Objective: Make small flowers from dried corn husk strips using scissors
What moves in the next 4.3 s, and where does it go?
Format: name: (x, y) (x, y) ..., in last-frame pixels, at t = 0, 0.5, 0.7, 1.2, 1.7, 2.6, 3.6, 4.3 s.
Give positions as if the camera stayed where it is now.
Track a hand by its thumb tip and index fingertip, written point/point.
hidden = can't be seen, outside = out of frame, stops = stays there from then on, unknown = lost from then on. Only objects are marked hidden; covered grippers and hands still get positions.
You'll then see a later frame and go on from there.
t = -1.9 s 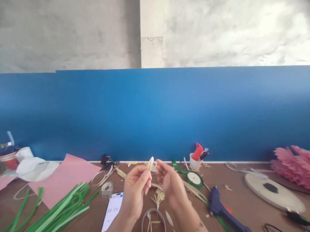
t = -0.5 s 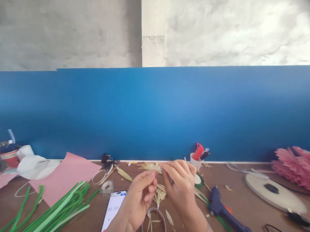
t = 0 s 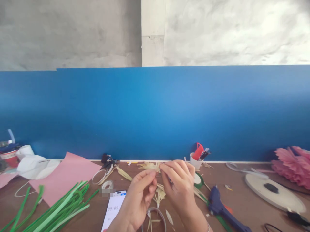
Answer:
corn husk flower bud: (158, 168) (156, 172) (157, 170) (159, 167) (160, 168) (158, 169) (155, 167) (146, 161)
left hand: (157, 172)/(155, 178) (158, 174)/(155, 180) (155, 174)/(152, 181) (157, 172)/(156, 179) (157, 171)/(157, 184) (158, 174)/(155, 184) (156, 169)/(153, 180) (146, 165)/(147, 177)
right hand: (165, 167)/(160, 170) (157, 169)/(156, 179) (159, 166)/(160, 173) (157, 171)/(159, 174) (158, 170)/(162, 177) (164, 170)/(159, 171) (160, 173)/(159, 180) (151, 203)/(149, 208)

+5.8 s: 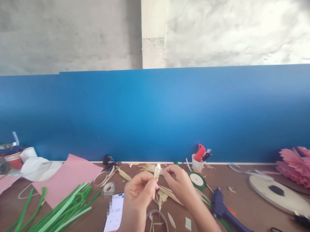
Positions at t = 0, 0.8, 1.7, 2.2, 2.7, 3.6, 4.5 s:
corn husk flower bud: (157, 171) (161, 168) (148, 159) (149, 159) (189, 200) (149, 157) (166, 177)
thin white tape roll: (156, 223) (156, 223) (156, 223) (156, 223) (156, 223) (155, 231) (170, 205)
left hand: (158, 177)/(157, 187) (159, 173)/(159, 182) (147, 165)/(147, 176) (149, 165)/(150, 173) (184, 206)/(184, 213) (150, 163)/(149, 165) (162, 180)/(160, 189)
right hand: (164, 171)/(165, 180) (158, 173)/(161, 177) (186, 154)/(184, 152) (275, 134)/(288, 131) (225, 108)/(208, 116) outside (160, 194)/(170, 208)

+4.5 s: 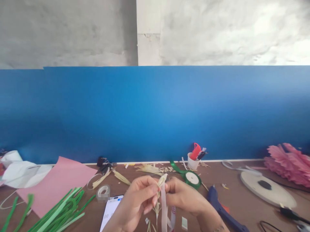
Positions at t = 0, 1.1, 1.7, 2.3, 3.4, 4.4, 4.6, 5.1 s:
corn husk flower bud: (162, 180) (147, 164) (151, 167) (156, 170) (158, 171) stops
thin white tape roll: (167, 209) (154, 186) (162, 183) (160, 179) (161, 180) (151, 211) (172, 214) (157, 206)
left hand: (159, 184)/(156, 193) (146, 169)/(149, 175) (150, 172)/(152, 181) (155, 174)/(155, 179) (156, 175)/(158, 180) (153, 179)/(158, 181) (153, 178)/(158, 186) (154, 181)/(158, 186)
right hand: (157, 198)/(167, 212) (156, 177)/(153, 171) (159, 171)/(160, 179) (158, 177)/(165, 185) (159, 176)/(168, 185) (154, 180)/(153, 176) (154, 176)/(157, 179) (155, 176)/(159, 184)

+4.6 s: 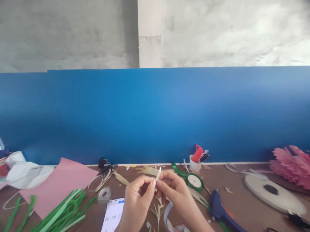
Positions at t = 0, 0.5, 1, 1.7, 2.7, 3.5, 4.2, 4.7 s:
corn husk flower bud: (158, 174) (161, 175) (162, 174) (161, 175) (161, 174) (162, 173) (164, 175) (165, 176)
thin white tape roll: (173, 218) (158, 209) (168, 213) (163, 213) (169, 220) (171, 213) (174, 217) (175, 216)
left hand: (154, 181)/(159, 189) (155, 184)/(159, 189) (154, 187)/(161, 184) (152, 187)/(158, 182) (155, 185)/(161, 188) (160, 181)/(160, 183) (160, 184)/(163, 186) (159, 182)/(160, 194)
right hand: (155, 178)/(158, 181) (156, 178)/(160, 187) (158, 178)/(162, 188) (157, 178)/(159, 189) (157, 178)/(161, 189) (158, 182)/(161, 188) stops

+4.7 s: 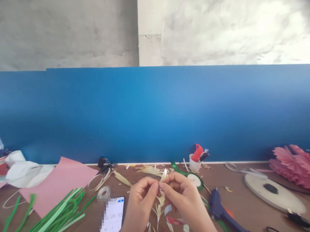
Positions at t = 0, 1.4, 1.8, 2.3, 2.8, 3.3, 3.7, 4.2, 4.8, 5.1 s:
thin white tape roll: (174, 216) (171, 215) (167, 216) (167, 215) (172, 215) (172, 214) (166, 210) (167, 213) (167, 214) (165, 219)
left hand: (158, 181)/(160, 193) (155, 182)/(156, 179) (157, 184)/(159, 181) (157, 185)/(160, 183) (157, 185)/(160, 186) (157, 185)/(161, 187) (158, 184)/(161, 182) (159, 179)/(159, 189) (158, 181)/(154, 195) (161, 181)/(156, 182)
right hand: (158, 182)/(163, 187) (164, 172)/(167, 184) (165, 171)/(167, 182) (164, 173)/(168, 183) (164, 173)/(167, 182) (162, 175)/(165, 184) (160, 178)/(162, 186) (158, 180)/(161, 187) (158, 184)/(161, 191) (158, 183)/(163, 190)

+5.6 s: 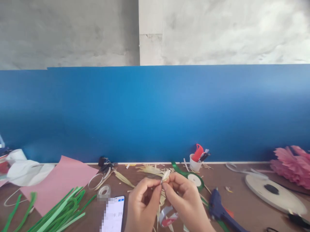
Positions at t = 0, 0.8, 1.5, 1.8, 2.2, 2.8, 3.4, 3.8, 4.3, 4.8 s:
corn husk flower bud: (166, 176) (164, 177) (163, 175) (164, 176) (162, 177) (160, 178) (161, 175) (161, 179) (162, 183) (142, 193)
thin white tape roll: (168, 216) (164, 215) (161, 215) (169, 210) (164, 214) (164, 219) (167, 219) (168, 221) (168, 211) (165, 225)
left hand: (160, 185)/(161, 187) (157, 181)/(159, 192) (154, 185)/(160, 186) (154, 185)/(159, 186) (159, 184)/(159, 186) (152, 183)/(156, 187) (156, 179)/(159, 187) (159, 183)/(158, 190) (153, 190)/(160, 194) (134, 186)/(139, 203)
right hand: (159, 183)/(163, 189) (158, 181)/(161, 188) (159, 180)/(161, 190) (162, 180)/(165, 193) (163, 182)/(162, 191) (158, 181)/(157, 187) (158, 181)/(161, 188) (158, 185)/(162, 192) (160, 189)/(160, 202) (163, 184)/(165, 199)

